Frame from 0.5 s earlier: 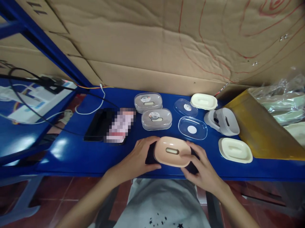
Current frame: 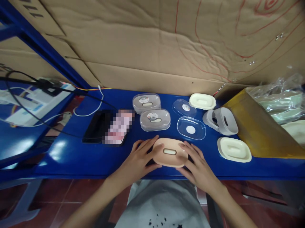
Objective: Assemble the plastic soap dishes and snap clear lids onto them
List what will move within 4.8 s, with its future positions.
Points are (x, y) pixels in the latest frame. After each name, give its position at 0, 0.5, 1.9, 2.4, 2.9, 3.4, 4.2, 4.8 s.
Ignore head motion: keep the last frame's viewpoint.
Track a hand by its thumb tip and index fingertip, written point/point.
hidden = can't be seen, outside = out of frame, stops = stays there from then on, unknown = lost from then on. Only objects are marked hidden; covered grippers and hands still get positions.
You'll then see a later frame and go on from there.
peach soap dish: (170, 153) (170, 143) (181, 147) (181, 148) (179, 139) (179, 137) stops
clear plastic lid with sticker: (191, 129) (191, 129) (186, 124) (189, 125) (182, 134) (179, 136) stops
left hand: (159, 162)/(164, 146) (163, 152)/(165, 141) (170, 157)/(177, 141) (168, 155)/(176, 137) (169, 147)/(171, 130) (169, 145)/(172, 128) (170, 146)/(170, 127) (167, 145)/(169, 127)
right hand: (179, 167)/(177, 158) (203, 148)/(201, 135) (191, 128)/(189, 117) (194, 136)/(192, 122) (190, 149)/(185, 132) (186, 149)/(179, 135) (183, 150)/(178, 134) (182, 150)/(174, 134)

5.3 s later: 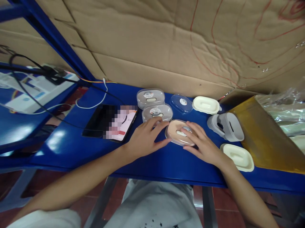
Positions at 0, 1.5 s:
left hand: (170, 138)/(168, 123) (169, 150)/(178, 143)
right hand: (185, 147)/(181, 129) (197, 132)/(190, 121)

